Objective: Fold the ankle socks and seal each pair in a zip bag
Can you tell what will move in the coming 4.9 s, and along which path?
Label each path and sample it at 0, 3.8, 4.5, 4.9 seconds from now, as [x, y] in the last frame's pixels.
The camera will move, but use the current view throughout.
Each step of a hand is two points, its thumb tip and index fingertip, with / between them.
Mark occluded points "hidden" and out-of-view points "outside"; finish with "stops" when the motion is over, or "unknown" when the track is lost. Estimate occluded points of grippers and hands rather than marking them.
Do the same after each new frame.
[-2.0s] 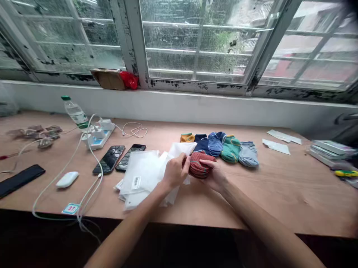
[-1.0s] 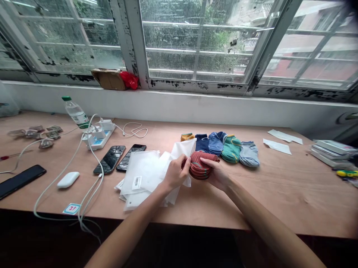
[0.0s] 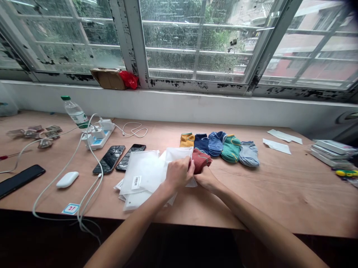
red striped ankle socks: [201, 160] [193, 170] [190, 170] [188, 174]
frosted zip bag: [178, 159] [193, 170] [191, 169] [190, 173]
left hand: [193, 162]/[190, 166] [183, 154]/[182, 156] [185, 153]/[173, 142] [191, 143]/[192, 146]
right hand: [188, 175]/[187, 161] [191, 158]/[188, 157] [197, 145]/[197, 153] [192, 145]/[190, 152]

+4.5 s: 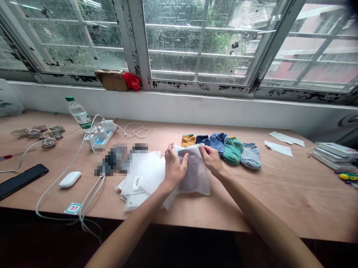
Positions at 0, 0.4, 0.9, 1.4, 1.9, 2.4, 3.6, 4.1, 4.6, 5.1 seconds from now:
red striped ankle socks: [192, 171] [190, 175] [189, 175] [184, 165] [182, 163] [182, 164] [169, 152] [170, 152] hidden hidden
frosted zip bag: [192, 170] [190, 174] [190, 174] [184, 164] [183, 162] [183, 163] [165, 152] [166, 150] [169, 146] [170, 145]
left hand: [186, 154]/[175, 143] [193, 144]/[194, 147] [191, 143]/[193, 146] [180, 135]/[182, 138] [175, 134]/[177, 137] [174, 135]/[176, 137] [157, 167]/[158, 165] [168, 166]/[163, 156] [173, 157]/[176, 152] [182, 157]/[179, 155]
right hand: [199, 146]/[199, 154] [193, 146]/[192, 153] [193, 146]/[193, 150] [199, 160]/[199, 165] [205, 168]/[206, 175] [198, 169]/[197, 169] [176, 154]/[178, 156] [178, 154]/[177, 155] [192, 159]/[185, 151] [189, 154]/[186, 151]

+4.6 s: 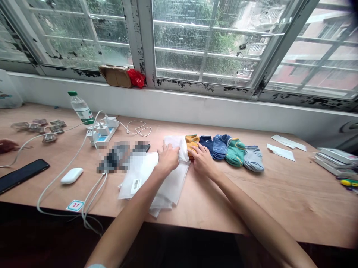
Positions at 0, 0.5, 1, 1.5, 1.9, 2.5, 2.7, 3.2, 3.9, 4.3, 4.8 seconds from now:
yellow striped ankle socks: [192, 142] [192, 143] [196, 151] [204, 171] [204, 176] stops
left hand: [177, 156]/[179, 151] [185, 157]/[183, 155] [185, 157]/[183, 156] [186, 158]/[188, 158] [193, 162]/[192, 160] [195, 162]/[195, 163] [200, 164]/[197, 166] [194, 162]/[192, 162] [201, 165]/[198, 166] [192, 161]/[191, 161] [201, 165]/[198, 165]
right hand: [195, 159]/[188, 151] [192, 154]/[189, 151] [202, 157]/[197, 148] [209, 191]/[203, 185] [201, 165]/[195, 162] [200, 164]/[197, 158] [200, 165]/[196, 160] [201, 165]/[202, 170] [203, 165]/[200, 166] [202, 166]/[201, 169] [204, 166]/[197, 160]

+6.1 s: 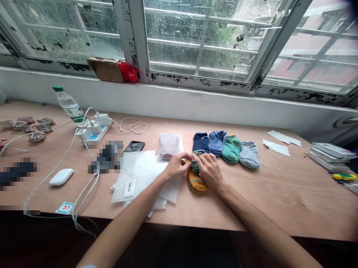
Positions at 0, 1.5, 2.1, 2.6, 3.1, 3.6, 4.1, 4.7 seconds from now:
yellow striped ankle socks: [196, 176] [195, 175] [196, 176] [196, 177] [196, 164] [197, 161] [201, 158] [205, 157]
frosted zip bag: [168, 186] [168, 186] [168, 186] [168, 186] [168, 186] [168, 186] [167, 178] [186, 144]
left hand: [193, 163]/[193, 162] [189, 157]/[190, 158] [189, 158]/[190, 159] [200, 173]/[196, 156] [193, 157]/[196, 154] [188, 167]/[178, 171] [182, 169]/[177, 172] [188, 144]/[185, 149]
right hand: [198, 163]/[193, 158] [200, 166]/[193, 162] [199, 164]/[191, 158] [201, 167]/[194, 163] [199, 163]/[199, 154] [200, 159]/[195, 157] [206, 156]/[199, 154] [207, 156]/[204, 151]

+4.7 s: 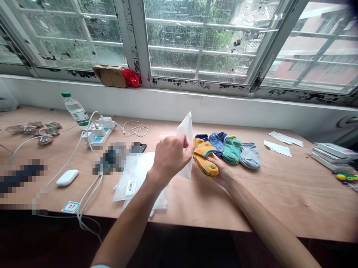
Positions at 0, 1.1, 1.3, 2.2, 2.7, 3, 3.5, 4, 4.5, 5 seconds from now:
frosted zip bag: [185, 144] [181, 160] [180, 160] [180, 160] [182, 159] [182, 160] [182, 159] stops
left hand: [188, 144]/[185, 149] [194, 158]/[192, 164] [193, 156]/[192, 163] [195, 159]/[192, 165] [196, 159]/[194, 164] [197, 160]/[194, 166] [195, 159]/[193, 164] [195, 155]/[193, 162] [198, 160]/[196, 163] [197, 158]/[194, 161]
right hand: [207, 157]/[204, 152] [201, 160]/[203, 152] [197, 164]/[199, 157] [205, 157]/[214, 149] [206, 157]/[210, 156] [204, 158]/[203, 153] [214, 152]/[206, 149] [199, 162]/[199, 155] [200, 163]/[198, 159] [194, 175]/[193, 165]

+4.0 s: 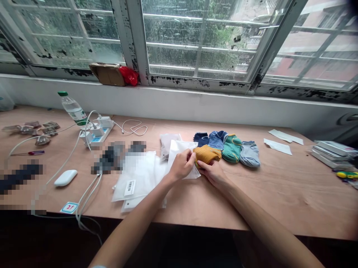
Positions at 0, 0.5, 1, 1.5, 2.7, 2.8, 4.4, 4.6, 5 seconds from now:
yellow striped ankle socks: [206, 155] [207, 153] [203, 160] [200, 162] [184, 157] [184, 158] [193, 162] [187, 158] [184, 160]
frosted zip bag: [182, 156] [182, 156] [181, 157] [180, 157] [182, 157] [184, 157] [194, 163] [190, 161] [187, 161]
left hand: [195, 154]/[193, 161] [198, 159]/[196, 162] [196, 157]/[194, 160] [198, 158]/[195, 163] [204, 169]/[201, 171] [205, 171]/[202, 174] [185, 150]/[181, 144] [180, 147]/[176, 142] [177, 146]/[169, 136]
right hand: [199, 161]/[199, 154] [199, 162]/[197, 158] [194, 175]/[192, 164] [192, 174]/[192, 168] [192, 157]/[190, 160] [192, 161]/[189, 165] unknown

